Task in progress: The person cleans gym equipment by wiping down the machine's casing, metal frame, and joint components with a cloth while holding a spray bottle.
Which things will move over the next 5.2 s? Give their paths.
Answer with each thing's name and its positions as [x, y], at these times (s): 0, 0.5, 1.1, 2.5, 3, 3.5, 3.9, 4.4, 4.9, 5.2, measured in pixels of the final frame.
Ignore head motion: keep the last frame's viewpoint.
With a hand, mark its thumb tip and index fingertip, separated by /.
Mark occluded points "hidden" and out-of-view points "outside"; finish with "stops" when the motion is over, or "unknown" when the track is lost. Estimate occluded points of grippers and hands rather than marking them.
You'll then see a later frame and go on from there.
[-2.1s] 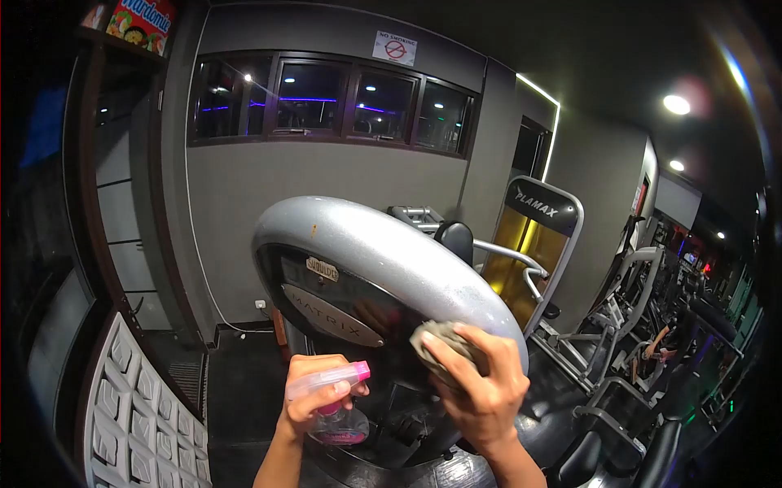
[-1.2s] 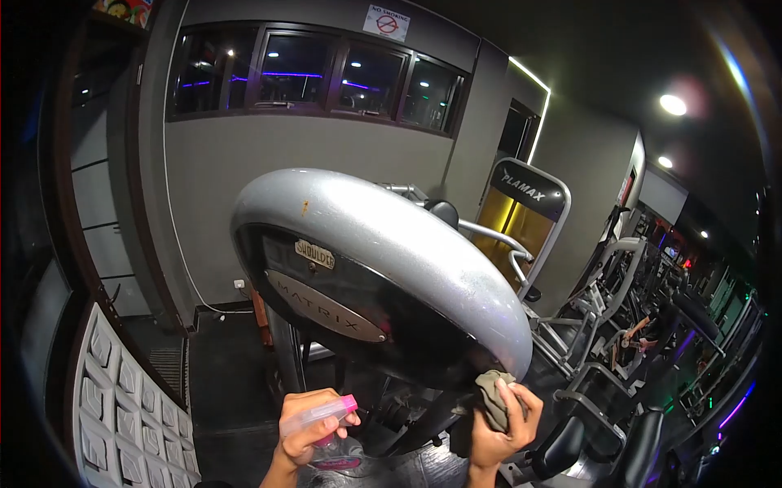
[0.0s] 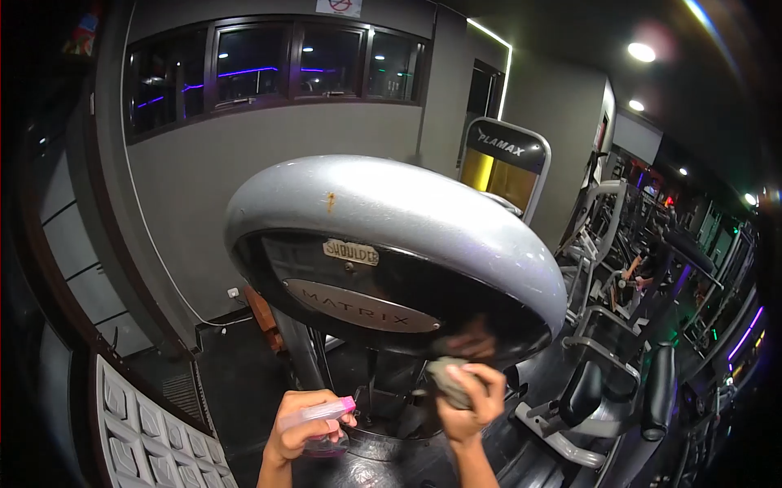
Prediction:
clear spray bottle with pink nozzle: [320, 429] [298, 391] [297, 354] [275, 302] [238, 280] [239, 286] [242, 293] [243, 301] [243, 301] [250, 307]
olive-grey cleaning cloth: [448, 381] [403, 368] [421, 350] [402, 241] [496, 224] [374, 211] [374, 241] [474, 295] [310, 289] [440, 331]
left hand: [329, 421]/[345, 417] [306, 387]/[327, 376] [318, 340]/[329, 324] [282, 231]/[307, 256] [247, 220]/[276, 248] [249, 240]/[277, 256] [260, 263]/[279, 275] [266, 290]/[281, 291] [266, 290]/[277, 289] [269, 296]/[280, 297]
right hand: [440, 383]/[448, 368] [400, 374]/[402, 351] [423, 360]/[421, 327] [416, 254]/[396, 203] [481, 230]/[478, 181] [376, 231]/[360, 169] [374, 245]/[378, 194] [455, 296]/[489, 248] [316, 300]/[314, 256] [431, 323]/[459, 293]

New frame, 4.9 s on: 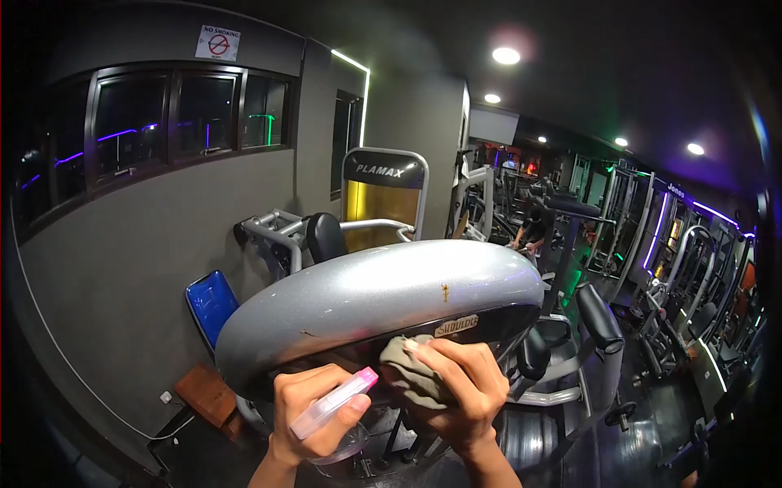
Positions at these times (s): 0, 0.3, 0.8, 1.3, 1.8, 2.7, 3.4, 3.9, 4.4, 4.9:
clear spray bottle with pink nozzle: [334, 421] [337, 422] [346, 434] [346, 436] [346, 435] [347, 454] [316, 460] [280, 443] [272, 430] [266, 428]
olive-grey cleaning cloth: [413, 371] [505, 345] [436, 383] [422, 396] [465, 386] [399, 418] [369, 423] [425, 409] [426, 414] [379, 416]
left hand: [365, 396]/[356, 390] [361, 401]/[356, 396] [355, 406]/[362, 404] [353, 413]/[358, 408] [362, 417]/[361, 410] [352, 432]/[354, 428] [317, 434]/[323, 433] [282, 417]/[295, 419] [292, 415]/[299, 411] [283, 410]/[294, 410]
right hand: [410, 378]/[417, 342] [490, 346]/[510, 316] [426, 386]/[441, 356] [408, 401]/[425, 371] [458, 385]/[478, 359] [394, 418]/[402, 400] [366, 421]/[370, 403] [421, 401]/[440, 385] [426, 405]/[445, 389] [369, 404]/[392, 390]

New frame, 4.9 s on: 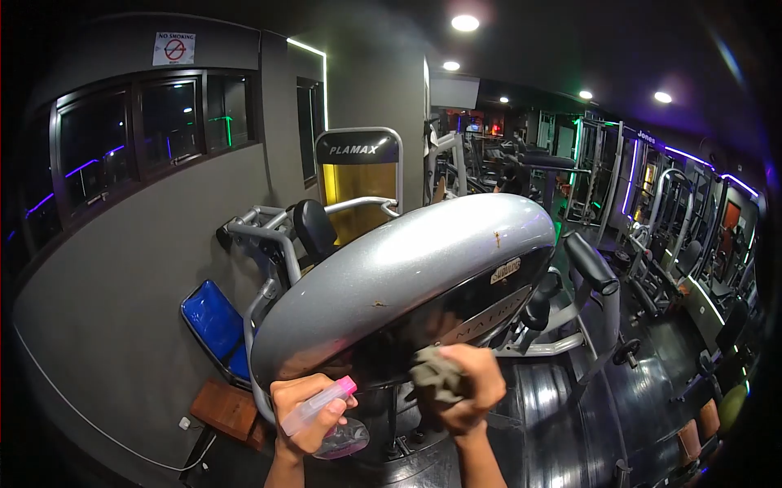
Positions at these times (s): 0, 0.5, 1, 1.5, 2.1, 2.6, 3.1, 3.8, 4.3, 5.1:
clear spray bottle with pink nozzle: [325, 422] [330, 426] [316, 418] [289, 406] [263, 400] [259, 403] [258, 406] [265, 406] [274, 410] [283, 412]
olive-grey cleaning cloth: [436, 377] [401, 378] [420, 340] [459, 273] [472, 230] [300, 330] [384, 313] [370, 346] [400, 338] [422, 362]
left hand: [341, 398]/[348, 396] [335, 399]/[347, 398] [308, 390]/[333, 380] [269, 378]/[307, 357] [229, 359]/[287, 361] [231, 365]/[285, 360] [243, 372]/[299, 374] [249, 379]/[303, 376] [262, 392]/[307, 379] [271, 392]/[307, 380]
right hand: [422, 369]/[444, 347] [405, 380]/[406, 357] [417, 333]/[429, 311] [448, 269]/[467, 235] [470, 240]/[468, 196] [324, 332]/[281, 303] [384, 324]/[383, 283] [364, 364]/[339, 351] [386, 346]/[416, 304] [415, 364]/[430, 342]

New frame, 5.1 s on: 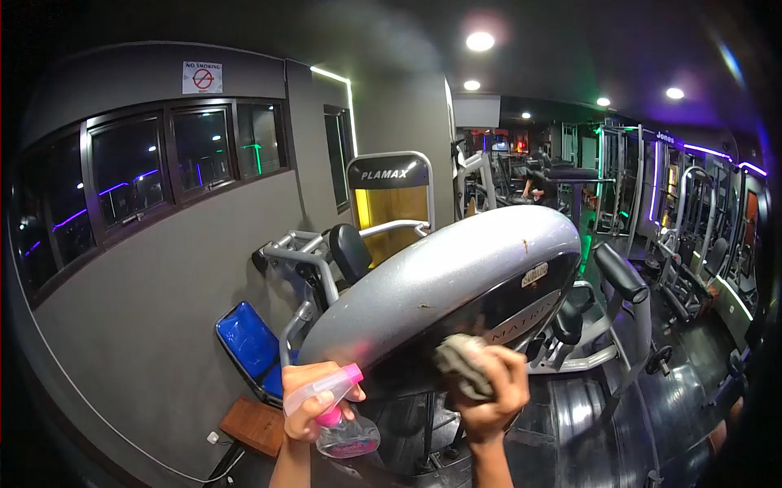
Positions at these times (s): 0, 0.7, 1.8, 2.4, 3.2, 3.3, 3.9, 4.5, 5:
clear spray bottle with pink nozzle: [332, 415] [340, 450] [311, 465] [303, 466] [275, 425] [279, 426] [274, 421] [269, 415] [263, 412]
olive-grey cleaning cloth: [464, 366] [424, 401] [430, 406] [420, 399] [424, 380] [375, 395] [323, 366] [303, 361] [355, 383]
left hand: [323, 395]/[355, 386] [330, 432]/[351, 426] [296, 448]/[319, 441] [291, 450]/[315, 445] [271, 412]/[298, 415] [277, 413]/[304, 416] unknown
right hand: [457, 369]/[472, 346] [419, 406]/[433, 387] [427, 408]/[439, 388] [420, 399]/[424, 377] [417, 375]/[432, 352] [372, 395]/[381, 375] [335, 377]/[322, 341] [319, 368]/[321, 345] [359, 388]/[356, 353]

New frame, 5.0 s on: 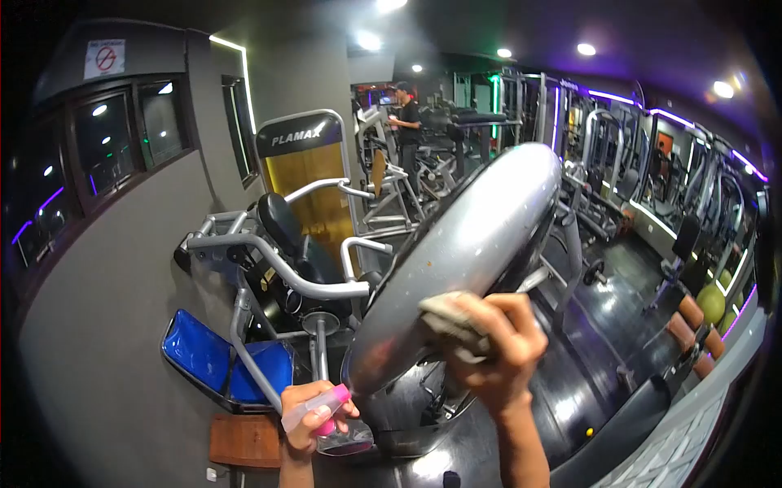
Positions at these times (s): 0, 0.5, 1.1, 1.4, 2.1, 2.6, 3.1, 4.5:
clear spray bottle with pink nozzle: [329, 423] [341, 435] [365, 473] [372, 480] [369, 479] [340, 447] [300, 416] [261, 395]
olive-grey cleaning cloth: [456, 328] [463, 341] [464, 348] [406, 394] [399, 399] [376, 403] [375, 382] [348, 372]
left hand: [323, 410]/[349, 402] [330, 422]/[351, 414] [348, 462]/[358, 452] [356, 471]/[365, 460] [354, 470]/[366, 459] [336, 438]/[353, 431] [296, 407]/[321, 411] [260, 389]/[283, 397]
right hand: [450, 335]/[458, 294] [445, 341]/[466, 317] [452, 352]/[466, 327] [398, 394]/[407, 370] [411, 404]/[397, 383] [395, 402]/[371, 391] [394, 396]/[362, 367] [348, 351]/[353, 345]

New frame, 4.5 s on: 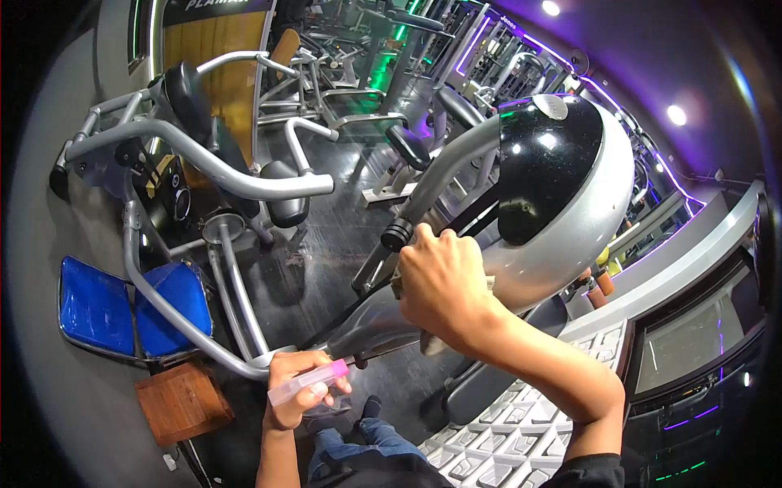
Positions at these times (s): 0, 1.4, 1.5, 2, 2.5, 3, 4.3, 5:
clear spray bottle with pink nozzle: [314, 392] [360, 401] [371, 405] [406, 416] [415, 417] [374, 387] [273, 338] [250, 310]
olive-grey cleaning cloth: [428, 311] [418, 354] [449, 351] [420, 331] [396, 327] [405, 342] [362, 342] [367, 312]
left hand: [320, 386]/[339, 377] [356, 390]/[361, 380] [364, 395]/[367, 384] [392, 409]/[385, 389] [413, 407]/[395, 388] [366, 370]/[363, 359] [281, 329]/[296, 335] [257, 303]/[271, 312]
right hand: [420, 282]/[426, 273] [416, 347]/[425, 336] [434, 348]/[459, 330] [412, 326]/[420, 308] [396, 319]/[393, 304] [396, 336]/[409, 323] [384, 361]/[374, 325] [366, 290]/[382, 280]

